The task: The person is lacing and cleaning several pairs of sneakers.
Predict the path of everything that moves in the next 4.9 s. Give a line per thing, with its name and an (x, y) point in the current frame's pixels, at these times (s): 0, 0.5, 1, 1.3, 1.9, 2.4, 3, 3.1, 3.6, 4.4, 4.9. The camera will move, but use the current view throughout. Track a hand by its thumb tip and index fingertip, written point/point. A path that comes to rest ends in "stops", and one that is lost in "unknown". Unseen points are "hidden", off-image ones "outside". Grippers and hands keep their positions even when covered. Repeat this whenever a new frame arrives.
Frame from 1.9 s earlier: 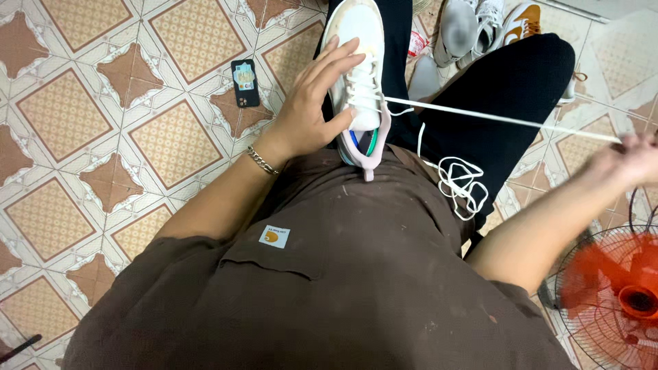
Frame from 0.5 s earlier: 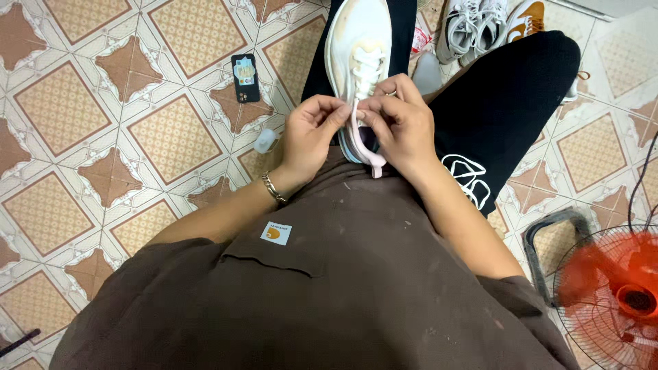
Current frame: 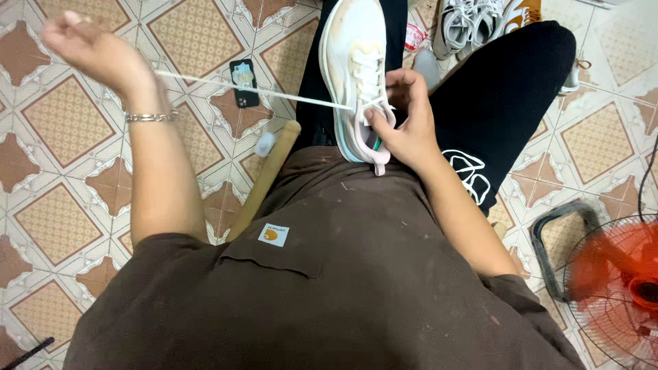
white shoelace: (308, 100) (370, 83) (378, 99) (386, 108) (383, 103) (379, 103) (377, 102) (375, 97) (381, 90) (381, 96) (379, 101)
left hand: (75, 24)/(86, 25) (351, 111)/(340, 107) (338, 135)/(324, 163) (395, 183)/(384, 205) (362, 109)/(352, 125) (306, 102)/(308, 105) (339, 52)/(344, 47) (327, 47)/(334, 41) (382, 98)/(386, 88) (379, 114)/(385, 125) (377, 102)/(374, 96)
right hand: (368, 113)/(388, 81) (397, 106)/(396, 119) (487, 134)/(466, 163) (479, 98)/(482, 52) (413, 102)/(383, 87) (442, 98)/(442, 93) (439, 100)/(436, 102) (440, 89)/(436, 92) (401, 87)/(404, 71) (388, 94)/(394, 91) (372, 120)/(386, 113)

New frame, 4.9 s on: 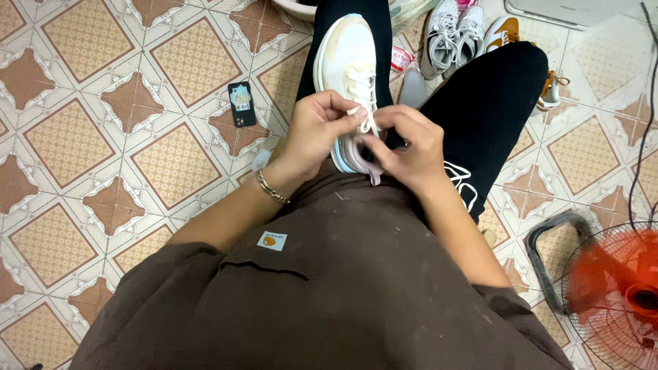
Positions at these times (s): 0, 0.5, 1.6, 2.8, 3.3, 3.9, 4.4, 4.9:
white sneaker with pink collar and light blue heel: (350, 90) (350, 90) (350, 90) (350, 90) (350, 90) (347, 45) (551, 13) (471, 108)
white shoelace: (462, 183) (462, 183) (462, 183) (462, 183) (462, 183) (462, 183) (401, 157) (278, 151)
white shoelace: (365, 111) (363, 104) (364, 110) (368, 115) (371, 107) outside hidden hidden
left hand: (364, 114)/(362, 108) (326, 85)/(327, 89) (375, 116)/(372, 103) (370, 114)/(369, 94) (330, 97)/(322, 85) (372, 160)/(367, 152) (380, 150)/(393, 145) (283, 156)/(257, 179)
right hand: (360, 129)/(372, 122) (432, 109)/(423, 111) (382, 108)/(374, 100) (372, 123)/(375, 114) (426, 106)/(417, 117) (378, 67)/(379, 59) (547, 35)/(559, 16) (460, 128)/(463, 130)

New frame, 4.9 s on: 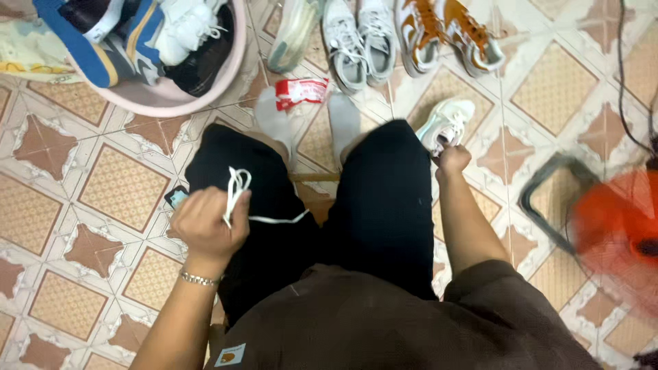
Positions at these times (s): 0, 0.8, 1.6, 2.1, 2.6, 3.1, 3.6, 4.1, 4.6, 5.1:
white sneaker with pink collar and light blue heel: (447, 123) (483, 137) (483, 137) (483, 137) (483, 137) hidden hidden hidden hidden hidden
white sneaker with pink collar and light blue heel: (295, 36) (295, 36) (331, 63) (214, 51) (232, 102) (274, 123) (272, 131) (289, 126) (254, 131) (254, 131)
white shoelace: (237, 193) (253, 246) (251, 179) (229, 92) (246, 64) (274, 80) (260, 83) (271, 83) (301, 131) (340, 116)
left hand: (253, 193)/(231, 218) (266, 250)/(244, 272) (266, 184)/(245, 210) (223, 70)/(234, 88) (306, 82)/(253, 65) (302, 120)/(282, 75) (321, 115)/(283, 84) (307, 122)/(280, 81) (273, 128)/(311, 130) (247, 93)/(261, 116)
right hand: (444, 141)/(448, 142) (364, 62)/(341, 23) (369, 89)/(366, 70) (358, 136)/(355, 141) (279, 152)/(272, 142) (330, 143)/(335, 109) (322, 148)/(322, 151) (327, 142)/(324, 117) (303, 158)/(320, 118) (514, 105)/(499, 121)

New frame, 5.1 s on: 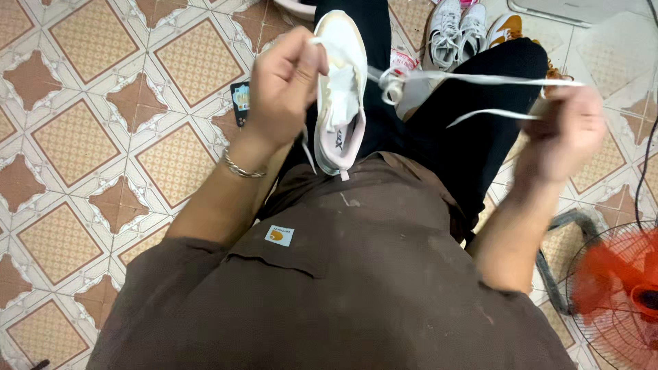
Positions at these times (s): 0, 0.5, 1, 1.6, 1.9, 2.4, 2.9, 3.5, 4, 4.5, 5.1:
white shoelace: (396, 84) (416, 137) (415, 76) (459, 117) (459, 120) (456, 120) (457, 120) (459, 121) (453, 121) (450, 121) (445, 120)
left hand: (315, 46)/(320, 75) (384, 118)/(379, 133) (319, 78)/(316, 100) (357, 87)/(356, 68) (339, 54)/(334, 52) (350, 77)/(347, 76) (352, 75)/(351, 72) (341, 77)/(337, 78) (344, 98)/(334, 67) (333, 95)/(341, 84) (332, 73)/(329, 73)
right hand: (573, 91)/(551, 107) (476, 94)/(470, 72) (511, 65)/(504, 80) (356, 90)/(355, 68) (374, 68)/(371, 67) (372, 69)/(370, 49) (371, 66)/(364, 55) (350, 77)/(347, 73) (352, 74)/(354, 75) (349, 75)/(350, 77) (331, 75)/(335, 74)

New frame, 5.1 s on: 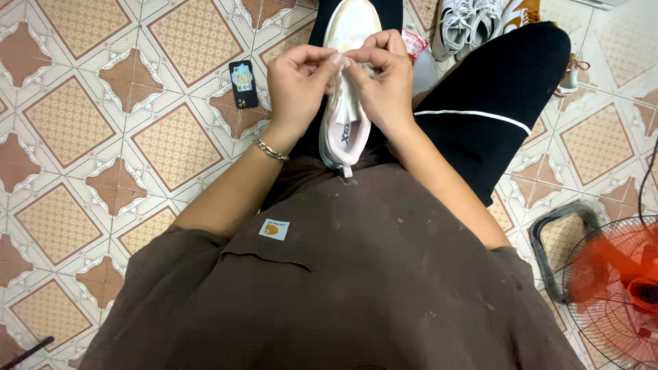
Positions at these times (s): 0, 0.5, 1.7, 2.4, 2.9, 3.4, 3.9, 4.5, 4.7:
white shoelace: (461, 112) (290, 47) (323, 62) (430, 96) (380, 81) (357, 74) (343, 70) (335, 70) (311, 65)
left hand: (341, 56)/(337, 56) (85, 7)/(104, 9) (305, 51)/(304, 63) (260, 135)/(280, 170) unknown
right hand: (339, 58)/(343, 57) (374, 78)/(383, 44) (374, 85)/(372, 50) (590, 100)/(548, 122) unknown

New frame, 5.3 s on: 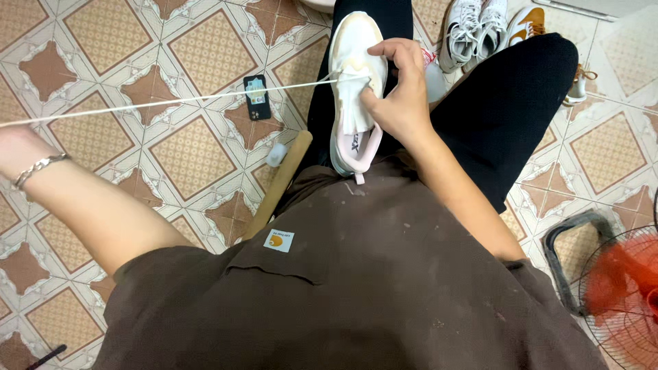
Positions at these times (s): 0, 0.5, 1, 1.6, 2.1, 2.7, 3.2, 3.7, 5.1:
white shoelace: (263, 80) (241, 85) (239, 90) (373, 90) (379, 89) (367, 91) (434, 96) hidden (345, 77)
right hand: (371, 91)/(372, 56) (366, 79)/(369, 83) (359, 74)/(375, 71) (376, 102)/(381, 91) (392, 89)/(383, 88) (389, 88)/(388, 92) (636, 99)/(617, 105) unknown

